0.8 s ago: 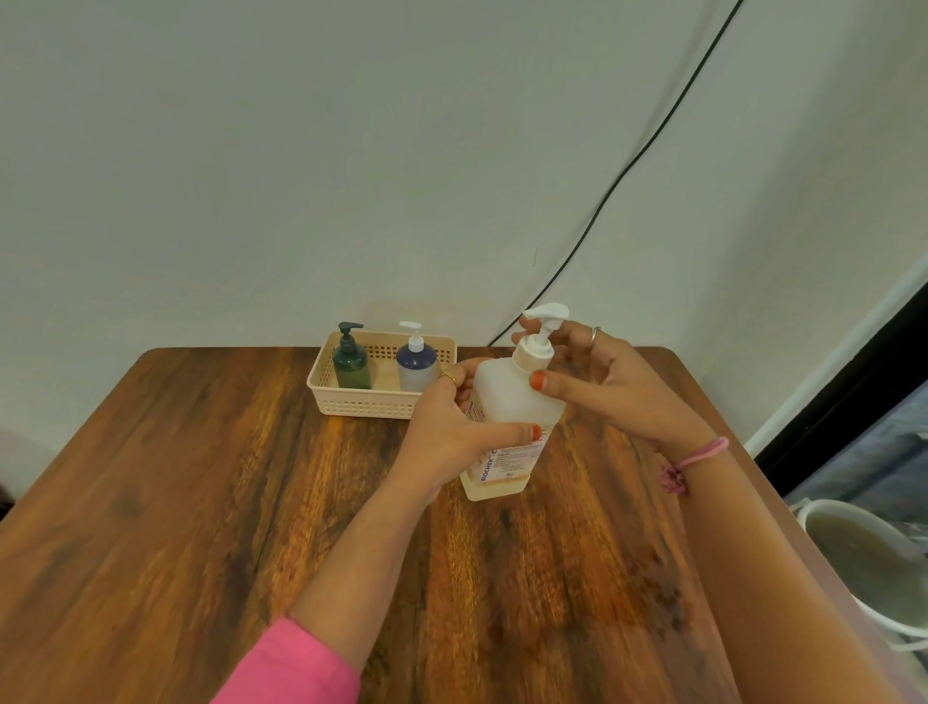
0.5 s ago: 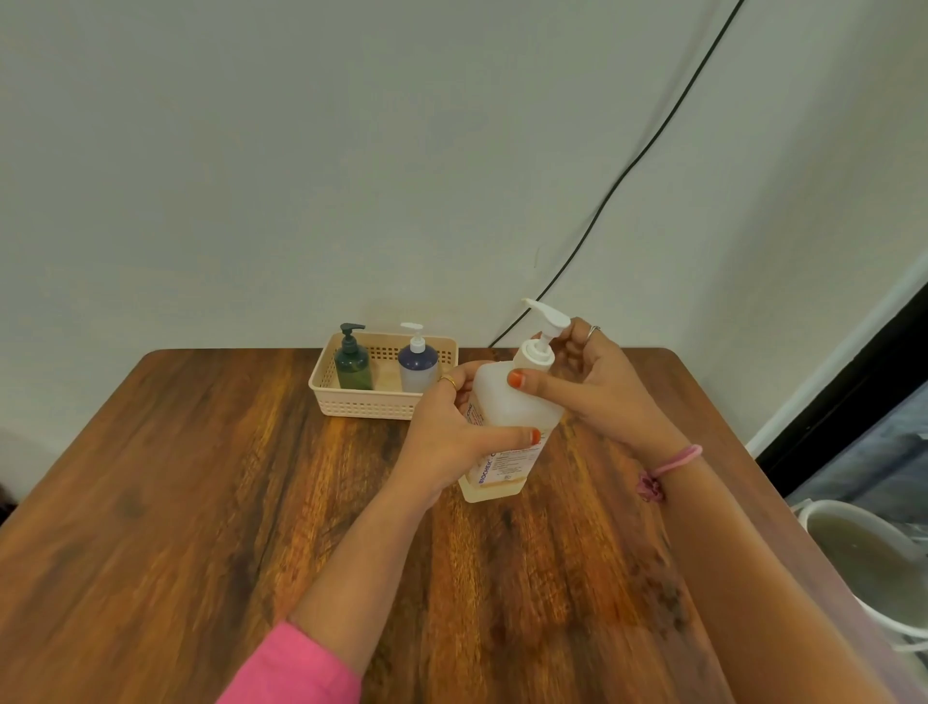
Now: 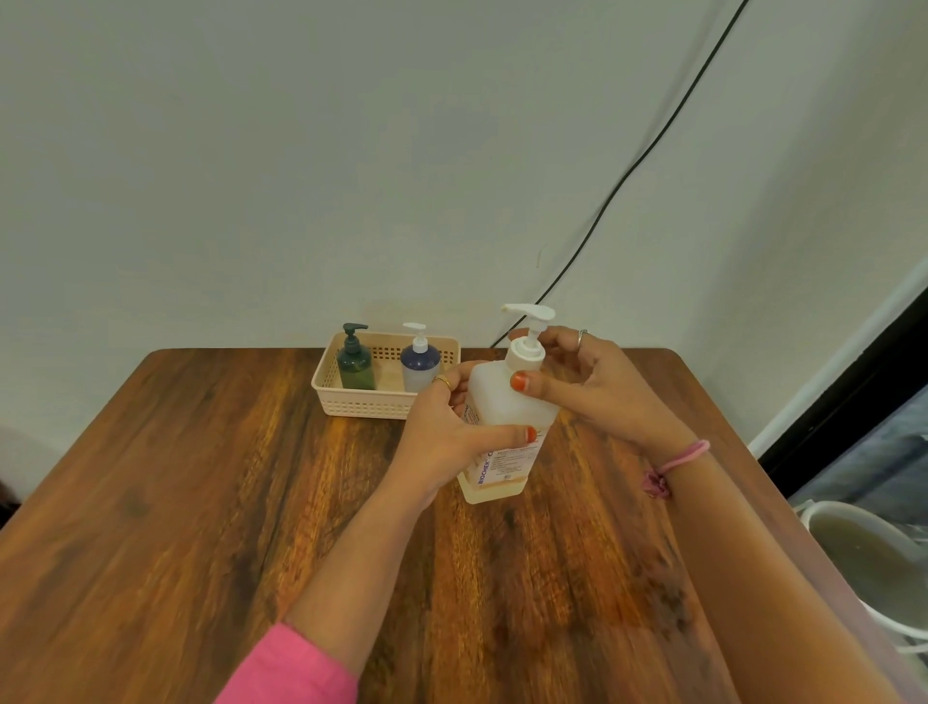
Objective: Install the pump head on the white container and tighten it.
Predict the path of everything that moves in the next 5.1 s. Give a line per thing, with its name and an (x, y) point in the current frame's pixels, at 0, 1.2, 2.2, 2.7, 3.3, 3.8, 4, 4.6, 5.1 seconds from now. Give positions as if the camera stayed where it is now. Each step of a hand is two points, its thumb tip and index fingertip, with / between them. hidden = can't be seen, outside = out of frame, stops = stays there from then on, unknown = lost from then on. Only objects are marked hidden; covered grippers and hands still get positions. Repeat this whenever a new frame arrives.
white translucent plastic bottle: (506, 427) (506, 419) (512, 418) (513, 422) (508, 422) (512, 421) (513, 424) (524, 413) (520, 368)
white pump head: (532, 329) (533, 323) (539, 322) (533, 325) (541, 334) (530, 328) (539, 334) (543, 346) (535, 326)
left hand: (532, 435)/(493, 370) (533, 430)/(495, 362) (536, 429)/(499, 362) (537, 432)/(497, 365) (539, 434)/(500, 367) (534, 434)/(498, 370) (538, 436)/(503, 367) (542, 426)/(504, 364) (529, 369)/(495, 337)
right hand: (520, 383)/(511, 341) (517, 378)/(515, 325) (512, 367)/(510, 336) (509, 364)/(512, 338) (498, 380)/(519, 348) (513, 374)/(525, 344) (514, 375)/(507, 352) (528, 402)/(546, 363) (522, 361)/(537, 339)

